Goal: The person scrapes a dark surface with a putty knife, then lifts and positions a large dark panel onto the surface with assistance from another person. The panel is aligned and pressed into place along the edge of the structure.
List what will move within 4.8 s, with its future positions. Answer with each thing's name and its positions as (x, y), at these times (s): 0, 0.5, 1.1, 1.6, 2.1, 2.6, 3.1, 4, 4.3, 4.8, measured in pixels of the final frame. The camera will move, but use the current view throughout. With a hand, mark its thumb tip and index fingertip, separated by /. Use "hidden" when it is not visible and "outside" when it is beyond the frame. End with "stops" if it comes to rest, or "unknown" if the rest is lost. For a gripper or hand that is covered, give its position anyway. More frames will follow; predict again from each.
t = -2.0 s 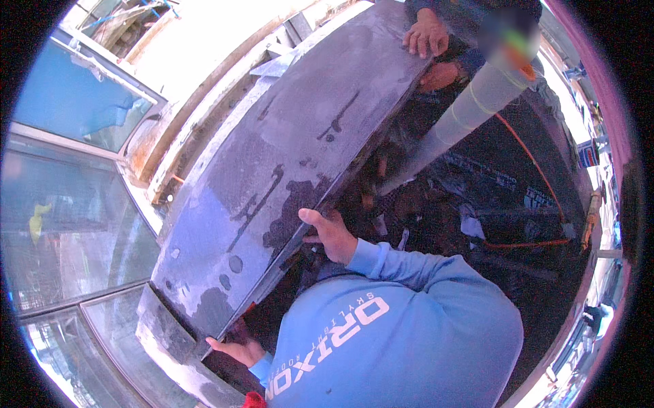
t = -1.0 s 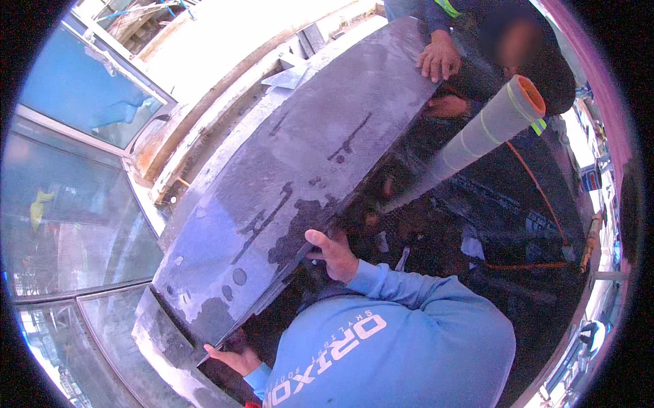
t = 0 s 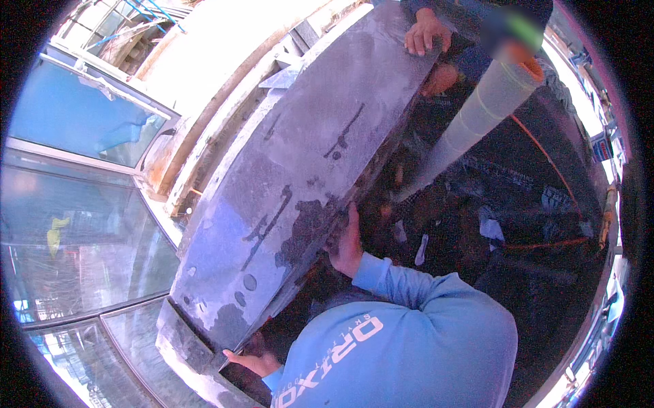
long dark stone panel: (332, 226) (330, 233) (332, 231) (333, 235) (303, 271) (300, 256) (324, 247) (344, 215) (341, 216) (335, 230)
left hand: (221, 354)/(229, 339) (236, 347)/(229, 339) (223, 356)/(233, 336) (226, 360)/(236, 339) (236, 364)/(236, 346) (234, 346)/(225, 335) (256, 329)/(250, 335) (253, 339)/(245, 342) (248, 340)/(243, 340) (237, 347)/(236, 340)
right hand: (352, 204)/(319, 203) (354, 207)/(322, 201) (346, 205)/(313, 202) (335, 205)/(312, 205) (327, 202)/(320, 195) (318, 219)/(312, 200) (333, 210)/(323, 203) (341, 202)/(319, 200) (349, 207)/(317, 203) (339, 211)/(320, 211)

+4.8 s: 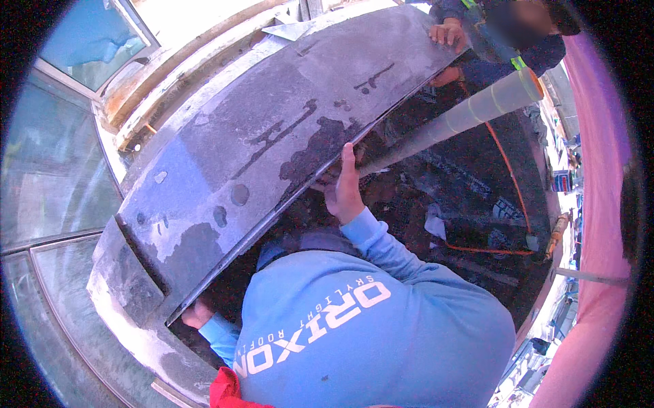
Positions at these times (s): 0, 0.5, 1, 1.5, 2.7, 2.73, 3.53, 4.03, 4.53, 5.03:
long dark stone panel: (321, 173) (320, 179) (322, 181) (327, 171) (319, 178) (318, 179) (287, 203) (284, 202) (292, 195) (299, 196)
left hand: (176, 297)/(175, 289) (180, 291)/(177, 285) (182, 291)/(178, 288) (181, 290)/(183, 283) (165, 266)/(168, 254) (164, 267)/(167, 256) (172, 287)/(168, 271) (174, 284)/(171, 268) (184, 276)/(182, 262) (199, 276)/(184, 271)
right hand: (349, 145)/(324, 143) (350, 141)/(327, 142) (350, 141)/(323, 141) (344, 143)/(328, 140) (337, 147)/(326, 148) (335, 149)/(325, 147) (351, 137)/(338, 119) (335, 164)/(345, 118) (353, 135)/(335, 119) (355, 137)/(329, 132)

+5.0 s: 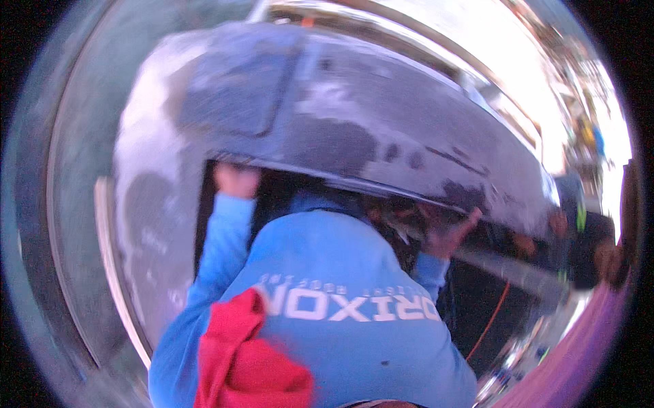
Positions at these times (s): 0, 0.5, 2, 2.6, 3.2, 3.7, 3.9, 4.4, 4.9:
long dark stone panel: (414, 201) (422, 202) (420, 203) (418, 213) (404, 207) (404, 207) (404, 213) (404, 212) (425, 218)
left hand: (253, 156)/(244, 138) (234, 149)/(224, 134) (216, 149)/(211, 139) (208, 161)/(206, 152) (216, 149)/(214, 143) (205, 157)/(203, 151) (199, 158)/(197, 152) (201, 158)/(198, 152) (215, 162)/(212, 153)
right hand: (478, 211)/(462, 188) (476, 211)/(453, 185) (470, 205)/(454, 188) (469, 208)/(455, 191) (465, 199)/(456, 188) (467, 204)/(465, 191) (465, 201)/(456, 190) (467, 201)/(460, 192) (469, 208)/(457, 196)

